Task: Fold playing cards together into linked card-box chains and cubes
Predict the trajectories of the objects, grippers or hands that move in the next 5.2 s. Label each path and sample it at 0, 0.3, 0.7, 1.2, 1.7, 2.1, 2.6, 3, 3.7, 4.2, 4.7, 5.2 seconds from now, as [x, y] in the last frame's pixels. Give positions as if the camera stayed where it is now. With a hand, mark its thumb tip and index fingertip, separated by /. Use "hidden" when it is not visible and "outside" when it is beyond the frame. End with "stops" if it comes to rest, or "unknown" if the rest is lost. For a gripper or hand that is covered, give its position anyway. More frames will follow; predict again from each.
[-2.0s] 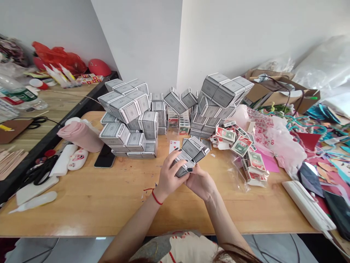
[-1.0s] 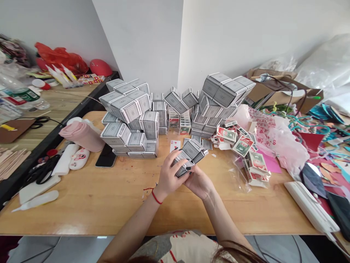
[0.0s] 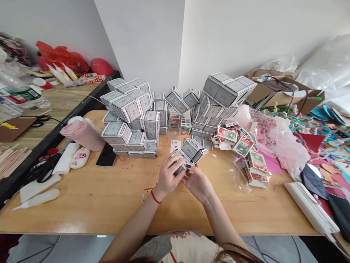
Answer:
linked grey playing-card cube chain: [189, 156] [188, 154] [192, 159] [196, 155] [188, 151] [187, 152] [184, 154] [179, 158] [171, 174] [166, 173] [165, 175] [168, 179]
left hand: [185, 171]/[187, 164] [182, 167]/[183, 161] [177, 162]/[182, 157] [183, 170]/[185, 163] [186, 170]/[186, 161] [188, 172]/[185, 162] [185, 169]/[179, 157] [182, 167]/[169, 147] [167, 161]/[167, 145] [160, 156]/[166, 145] [162, 156]/[168, 147] [164, 156]/[171, 152]
right hand: [189, 167]/[190, 158] [188, 167]/[189, 159] [189, 167]/[199, 157] [194, 166]/[207, 156] [195, 164]/[201, 151] [193, 165]/[198, 152] [191, 165]/[193, 154] [190, 167]/[192, 158] [185, 165]/[183, 160] [183, 165]/[180, 164] [178, 165]/[174, 164] [177, 171]/[178, 159]

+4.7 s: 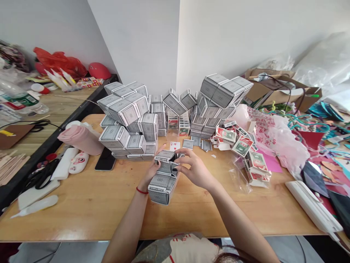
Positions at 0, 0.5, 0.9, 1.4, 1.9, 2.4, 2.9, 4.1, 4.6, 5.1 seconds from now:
linked grey playing-card cube chain: [164, 178] [167, 182] [170, 181] [173, 182] [173, 184] [176, 185] [178, 185] [187, 179] [187, 178] [187, 169]
left hand: [160, 159]/[167, 149] [163, 159]/[170, 154] [168, 161]/[171, 155] [175, 165]/[175, 158] [170, 163]/[174, 158] [172, 164]/[175, 160] [175, 166]/[177, 161] unknown
right hand: [177, 168]/[173, 167] [175, 173]/[177, 162] [180, 170]/[183, 152] [185, 173]/[183, 159] [186, 171]/[181, 170] [185, 171]/[188, 173] [189, 175]/[190, 164] [190, 180]/[192, 159] stops

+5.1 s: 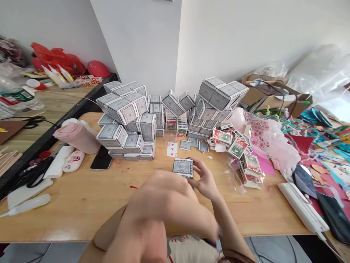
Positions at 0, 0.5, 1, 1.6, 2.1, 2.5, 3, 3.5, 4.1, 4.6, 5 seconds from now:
linked grey playing-card cube chain: [183, 169] [181, 158] [180, 151] [177, 149] [178, 150] [178, 150] [176, 150] [176, 150] [176, 150] [179, 151] [179, 154]
left hand: [186, 242]/[190, 217] [170, 154]/[177, 162] [177, 154]/[172, 140] [172, 148]/[169, 137] [171, 148]/[171, 139] [171, 149]/[172, 140] [167, 146]/[171, 139] [168, 145]/[173, 144] [168, 146]/[174, 144] [173, 151]/[172, 140] [171, 150]/[171, 141]
right hand: [187, 180]/[189, 160] [187, 176]/[177, 174] [189, 155]/[191, 144] [187, 152]/[188, 143] [188, 153]/[188, 143] [186, 155]/[188, 144] [183, 155]/[186, 144] [182, 156]/[186, 145] [184, 156]/[187, 145] stops

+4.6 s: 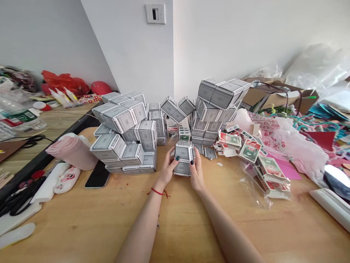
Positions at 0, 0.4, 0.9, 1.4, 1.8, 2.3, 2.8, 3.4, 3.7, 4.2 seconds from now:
linked grey playing-card cube chain: [184, 159] [184, 162] [179, 171] [177, 174] [177, 173] [177, 170] [175, 167] stops
left hand: [178, 159]/[175, 147] [175, 158]/[175, 149] [174, 164]/[172, 153] [168, 166]/[170, 158] [167, 166]/[170, 160] [167, 168]/[169, 159] [167, 169]/[166, 159] [160, 166]/[160, 158] stops
right hand: [192, 163]/[195, 149] [192, 163]/[194, 151] [187, 168]/[186, 155] [186, 170]/[183, 157] [186, 170]/[183, 157] [185, 172]/[186, 155] [185, 174]/[188, 157] [183, 177]/[181, 165] stops

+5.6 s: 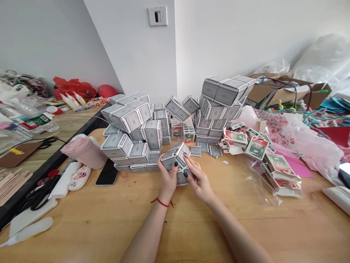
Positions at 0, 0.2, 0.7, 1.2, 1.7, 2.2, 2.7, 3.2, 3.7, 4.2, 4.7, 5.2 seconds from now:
left hand: [175, 163]/[165, 155] [178, 164]/[167, 155] [181, 166]/[169, 157] [182, 167]/[170, 157] [182, 167]/[171, 157] [183, 168]/[171, 157] [183, 168]/[170, 159] [186, 171]/[172, 160] [177, 166]/[165, 159] [174, 165]/[165, 158] [173, 164]/[166, 158] [169, 164]/[165, 159]
right hand: [188, 174]/[184, 159] [189, 173]/[186, 159] [191, 173]/[191, 160] [192, 176]/[191, 161] [195, 175]/[192, 161] [195, 173]/[192, 161] [194, 173]/[191, 162] [197, 174]/[192, 165] [191, 175]/[186, 162] [189, 173]/[184, 160] [190, 175]/[184, 159] [188, 172]/[183, 165]

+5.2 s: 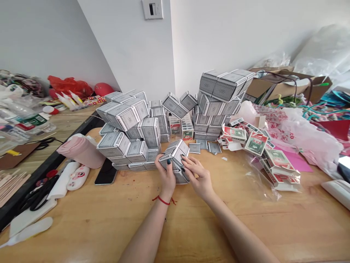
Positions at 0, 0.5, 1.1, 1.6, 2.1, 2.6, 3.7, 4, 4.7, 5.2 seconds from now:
right hand: [186, 170]/[180, 163] [186, 171]/[182, 166] [182, 178]/[179, 163] [186, 173]/[181, 160] [185, 175]/[180, 160] [187, 170]/[186, 156] [202, 163]/[197, 168] [193, 176]/[186, 174] [184, 169]/[181, 175] [185, 169]/[182, 163]

